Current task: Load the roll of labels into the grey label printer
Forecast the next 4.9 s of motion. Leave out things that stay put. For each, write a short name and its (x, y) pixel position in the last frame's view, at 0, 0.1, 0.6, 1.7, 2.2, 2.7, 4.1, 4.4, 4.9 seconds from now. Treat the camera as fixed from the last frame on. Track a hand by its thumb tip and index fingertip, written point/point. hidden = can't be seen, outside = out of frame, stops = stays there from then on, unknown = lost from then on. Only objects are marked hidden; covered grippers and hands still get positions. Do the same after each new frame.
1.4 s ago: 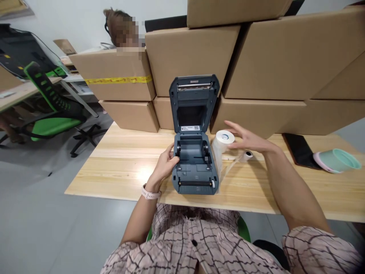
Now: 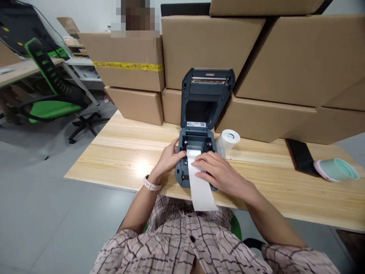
grey label printer: (198, 133) (198, 133) (198, 133) (198, 132) (200, 132) (203, 157) (200, 155) (203, 153) (201, 137)
left hand: (185, 152)/(184, 138) (186, 152)/(184, 138) (187, 151)/(182, 138) (190, 150)/(183, 138) (187, 151)/(181, 138) (176, 157)/(170, 135) (180, 186)/(182, 203) (162, 164)/(167, 167) (191, 149)/(184, 130)
right hand: (196, 171)/(191, 164) (199, 176)/(193, 170) (198, 179)/(191, 171) (200, 183)/(193, 178) (254, 67)/(238, 64) (234, 170)/(210, 159) (197, 179)/(197, 167) (214, 190)/(215, 160) (233, 81)/(240, 45)

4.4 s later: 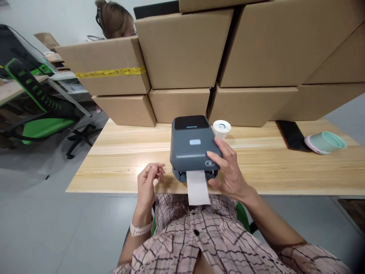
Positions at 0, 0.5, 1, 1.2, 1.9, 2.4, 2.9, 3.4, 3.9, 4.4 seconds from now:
grey label printer: (193, 147) (191, 131) (191, 126) stops
large white label roll: (221, 129) (221, 129) (221, 129) (221, 129) (221, 129) (221, 129) (218, 131) (191, 139) (189, 141) (188, 142)
small white paper roll: (191, 149) (191, 149) (190, 148) (190, 149) (252, 141) (246, 141) stops
left hand: (158, 164)/(164, 167) (185, 145)/(175, 128) (184, 146)/(175, 129) (180, 148)/(170, 127) (180, 147)/(171, 128) stops
right hand: (208, 180)/(205, 151) (207, 74)/(208, 40) (193, 143)/(190, 147) (190, 150)/(187, 149) (247, 148)/(245, 141) (251, 137)/(245, 124) (223, 138)/(213, 127) (195, 148)/(187, 135) (190, 152)/(185, 138) (189, 159)/(182, 148)

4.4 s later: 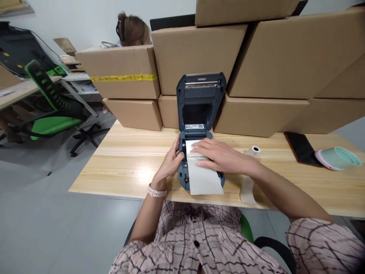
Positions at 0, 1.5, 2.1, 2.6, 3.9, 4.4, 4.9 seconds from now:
grey label printer: (198, 133) (199, 133) (199, 138) (199, 156) (198, 157) (198, 156) (200, 142)
left hand: (184, 152)/(180, 133) (200, 180)/(205, 165) (171, 176)/(173, 164) (189, 166)/(175, 147) (186, 189)/(186, 206) (181, 181)/(176, 160) (182, 143)/(174, 126)
right hand: (196, 166)/(188, 154) (217, 201)/(205, 174) (259, 89)/(216, 96) (220, 171)/(207, 163) (203, 176)/(200, 170) (226, 185)/(223, 159) (221, 119)/(230, 87)

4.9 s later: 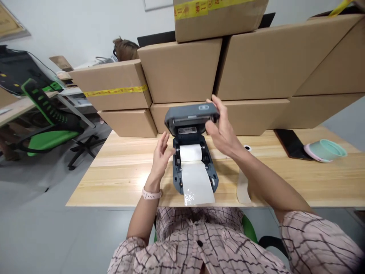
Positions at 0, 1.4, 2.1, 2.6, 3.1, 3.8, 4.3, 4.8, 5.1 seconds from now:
grey label printer: (193, 146) (191, 140) stops
large white label roll: (190, 153) (228, 139) (222, 141) stops
small white paper roll: (248, 149) (248, 149) (246, 149) (188, 156) stops
left hand: (175, 149)/(167, 133) (176, 160)/(174, 141) (176, 161)/(174, 141) (177, 160)/(174, 141) (178, 159)/(174, 142) (184, 157)/(174, 141) (183, 157)/(174, 141) (183, 157)/(175, 141) (183, 157)/(172, 140)
right hand: (205, 125)/(211, 95) (227, 146)/(219, 125) (244, 157)/(234, 153) (186, 158)/(181, 151) (198, 181)/(191, 176) (198, 186)/(190, 180) (199, 203)/(190, 180) (205, 180)/(192, 167) (201, 182)/(192, 168)

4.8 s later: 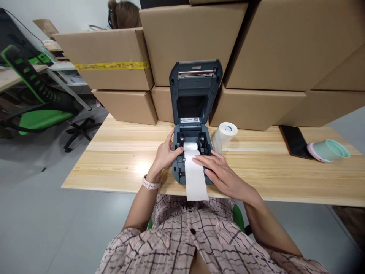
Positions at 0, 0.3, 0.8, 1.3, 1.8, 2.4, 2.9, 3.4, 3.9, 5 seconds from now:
grey label printer: (193, 126) (193, 126) (194, 128) (198, 143) (193, 151) (193, 153) (198, 146) (194, 130) stops
small white paper roll: (190, 147) (191, 147) (193, 151) (193, 151) (193, 151) (193, 151) (193, 151) (193, 151) (190, 148) (243, 143)
left hand: (183, 147)/(175, 129) (183, 146)/(172, 129) (199, 184)/(203, 168) (163, 165)/(160, 147) (186, 160)/(168, 139) (199, 188)/(196, 202) (161, 140)/(162, 138) (187, 146)/(178, 126) (181, 149)/(166, 122) (181, 149)/(169, 123)
right hand: (205, 171)/(193, 158) (201, 174)/(193, 159) (229, 127)/(229, 106) (235, 125)/(206, 122) (211, 171)/(199, 157) (197, 172)/(193, 163) (210, 164)/(205, 125) (199, 109)/(192, 104) (192, 149)/(181, 147) (236, 140)/(227, 123)

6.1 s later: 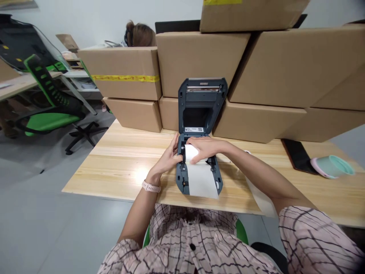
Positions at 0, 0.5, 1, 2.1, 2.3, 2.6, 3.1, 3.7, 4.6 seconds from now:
grey label printer: (198, 137) (197, 136) (198, 136) (197, 136) (198, 136) (199, 137) (203, 141) (200, 159) (201, 160)
left hand: (185, 157)/(178, 130) (188, 156)/(180, 130) (189, 155)/(183, 131) (188, 155)/(184, 133) (188, 156)/(184, 133) (186, 155)/(184, 134) (213, 211)/(211, 172) (186, 170)/(172, 149) (194, 194)/(195, 214)
right hand: (192, 162)/(188, 147) (203, 189)/(189, 173) unknown

